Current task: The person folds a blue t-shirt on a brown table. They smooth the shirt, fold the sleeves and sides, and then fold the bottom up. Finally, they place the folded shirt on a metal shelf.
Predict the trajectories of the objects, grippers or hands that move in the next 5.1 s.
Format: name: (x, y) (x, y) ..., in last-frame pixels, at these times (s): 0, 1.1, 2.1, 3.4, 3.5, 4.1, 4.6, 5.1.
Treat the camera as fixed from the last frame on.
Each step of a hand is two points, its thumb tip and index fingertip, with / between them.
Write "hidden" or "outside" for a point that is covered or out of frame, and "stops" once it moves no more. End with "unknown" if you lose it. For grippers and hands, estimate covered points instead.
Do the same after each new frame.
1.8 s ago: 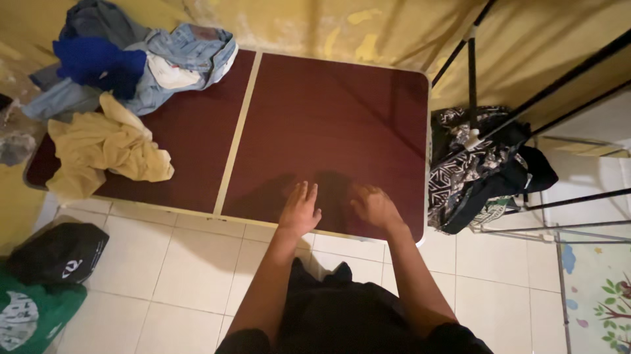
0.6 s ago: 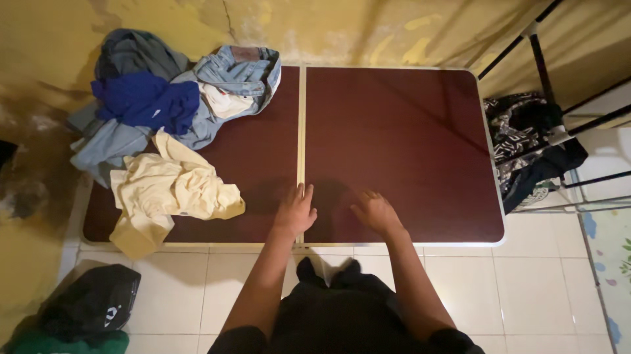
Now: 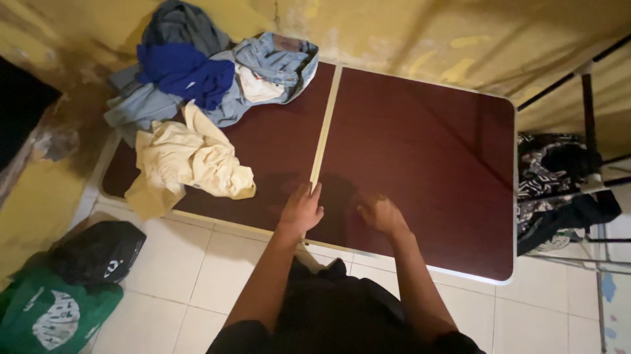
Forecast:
blue t-shirt: (185, 75) (185, 75) (185, 75) (185, 75) (185, 75) (191, 75) (186, 89) (177, 96)
left hand: (321, 208)/(317, 183) (240, 174)/(242, 154) (226, 171)/(228, 156) (166, 132)/(166, 108) (166, 129)/(166, 105) (167, 109)/(163, 81) (186, 110)/(190, 104) (164, 119)/(160, 79)
right hand: (360, 208)/(361, 194) (279, 180)/(284, 166) (269, 177)/(274, 163) (195, 141)/(202, 127) (196, 133)/(200, 115) (218, 104)/(216, 99) (176, 138)/(185, 128) (198, 134)/(202, 98)

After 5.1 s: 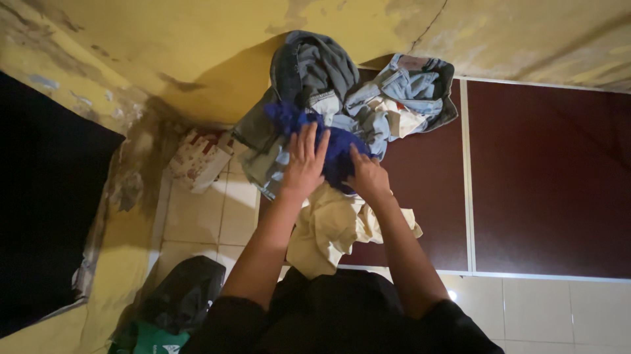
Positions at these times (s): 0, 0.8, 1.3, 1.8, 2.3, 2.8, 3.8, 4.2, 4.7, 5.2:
blue t-shirt: (329, 146) (346, 187) (374, 190) (423, 207) (420, 216) (424, 206) (501, 208) (499, 210) (498, 206) (528, 202)
left hand: (323, 173)/(326, 133) (345, 215)/(336, 164) (361, 212)/(370, 176) (408, 230)/(422, 198) (414, 235)/(422, 207) (414, 223)/(428, 197) (483, 222)/(499, 196) (488, 225)/(494, 199) (487, 220)/(491, 197) (516, 214)/(521, 193)
right hand: (349, 180)/(353, 142) (368, 215)/(369, 181) (404, 216)/(404, 186) (456, 233)/(458, 201) (450, 242)/(457, 209) (456, 236)/(462, 204) (531, 231)/(538, 200) (534, 233)/(536, 202) (539, 231)/(542, 202) (570, 225)/(572, 196)

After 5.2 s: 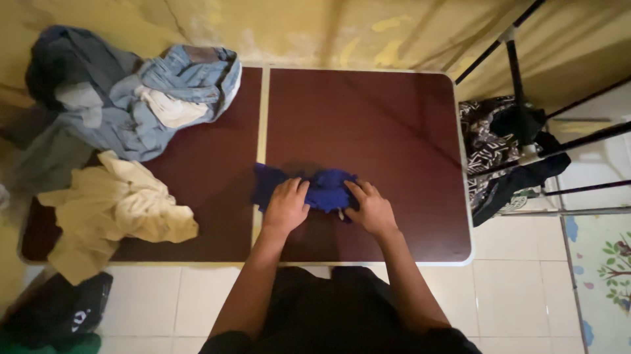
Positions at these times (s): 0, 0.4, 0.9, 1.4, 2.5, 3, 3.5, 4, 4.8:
blue t-shirt: (314, 191) (342, 192) (346, 192) (336, 181) (325, 181) (326, 177) stops
left hand: (306, 204)/(306, 182) (335, 206)/(333, 184) (331, 206)/(336, 193) (312, 175)/(316, 156) (342, 197)/(333, 170) (327, 183)/(318, 172) (302, 190)/(306, 176) (337, 182)/(325, 176) (309, 175)/(308, 163)
right hand: (348, 211)/(348, 181) (378, 209)/(374, 180) (370, 230)/(370, 183) (384, 196)/(378, 189) (367, 194)/(366, 178) (361, 191)/(356, 180) (381, 172)/(380, 167) (350, 190)/(345, 179) (370, 175)/(366, 172)

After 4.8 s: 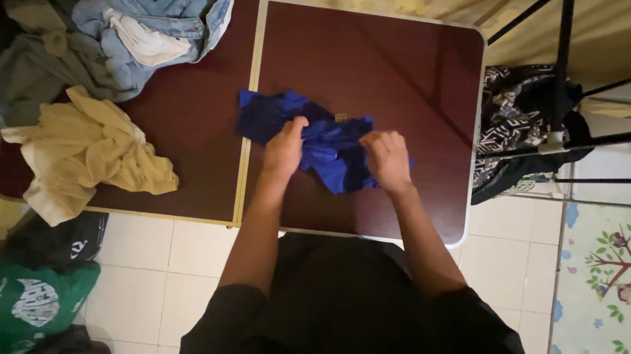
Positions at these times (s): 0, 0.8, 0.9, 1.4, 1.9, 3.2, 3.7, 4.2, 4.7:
left hand: (302, 137)/(302, 123) (326, 164)/(323, 154) (324, 159)/(322, 154) (314, 149)/(312, 146) (317, 126)/(318, 122) (322, 124)/(317, 122) (315, 131)/(318, 125) (321, 135)/(324, 131) (322, 136)/(321, 137)
right hand: (368, 146)/(364, 142) (345, 149)/(338, 140) (346, 151)/(342, 146) (349, 155)/(343, 149) (354, 140)/(350, 130) (353, 140)/(347, 129) (357, 142)/(354, 133) (354, 123)/(354, 115) (350, 136)/(350, 130)

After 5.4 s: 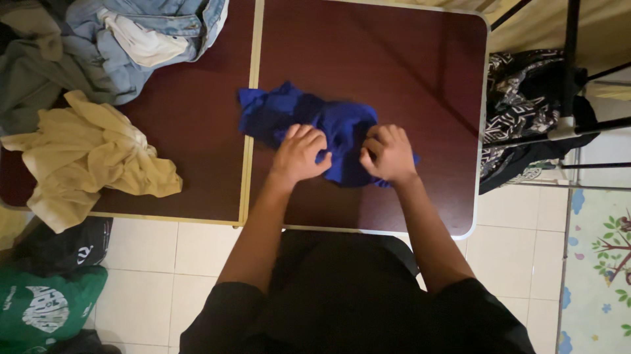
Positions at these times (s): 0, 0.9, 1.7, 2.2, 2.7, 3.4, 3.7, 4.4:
blue t-shirt: (328, 132) (328, 133) (324, 129) (321, 129) (334, 142) (334, 132) (345, 139) (344, 137)
left hand: (329, 149)/(321, 147) (321, 137)/(310, 128) (305, 96)/(296, 70) (321, 157)/(326, 149) (280, 147)/(283, 139) (306, 153)/(309, 148) (288, 151)/(291, 143) (303, 141)/(314, 122)
right hand: (363, 149)/(368, 146) (349, 147)/(349, 135) (380, 105)/(384, 98) (347, 144)/(350, 141) (403, 130)/(410, 122) (379, 130)/(379, 128) (403, 136)/(402, 132) (353, 133)/(355, 134)

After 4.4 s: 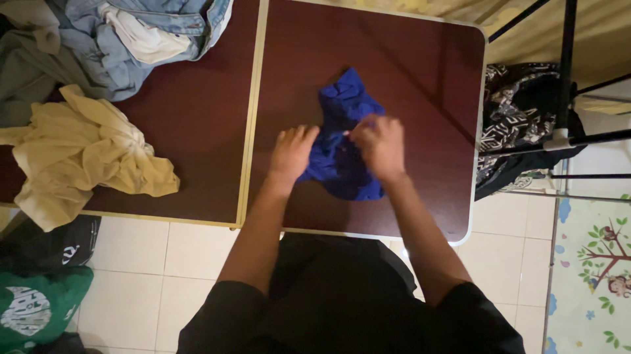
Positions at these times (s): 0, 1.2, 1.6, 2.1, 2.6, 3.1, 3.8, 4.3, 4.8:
blue t-shirt: (345, 140) (348, 132) (353, 126) (347, 132) (345, 125) (339, 124) (338, 122) (337, 122) (334, 128)
left hand: (303, 142)/(315, 124) (317, 142)/(314, 116) (318, 137)/(325, 111) (312, 135)/(309, 123) (308, 112)/(299, 115) (314, 130)/(321, 124) (312, 160)/(313, 155) (309, 149)/(310, 146) (319, 144)/(321, 140)
right hand: (355, 136)/(357, 137) (376, 124)/(371, 118) (340, 142)/(335, 132) (381, 137)/(377, 129) (346, 143)/(338, 131) (365, 147)/(367, 140) (339, 156)/(331, 148) (338, 159)/(335, 156) (371, 160)/(372, 153)

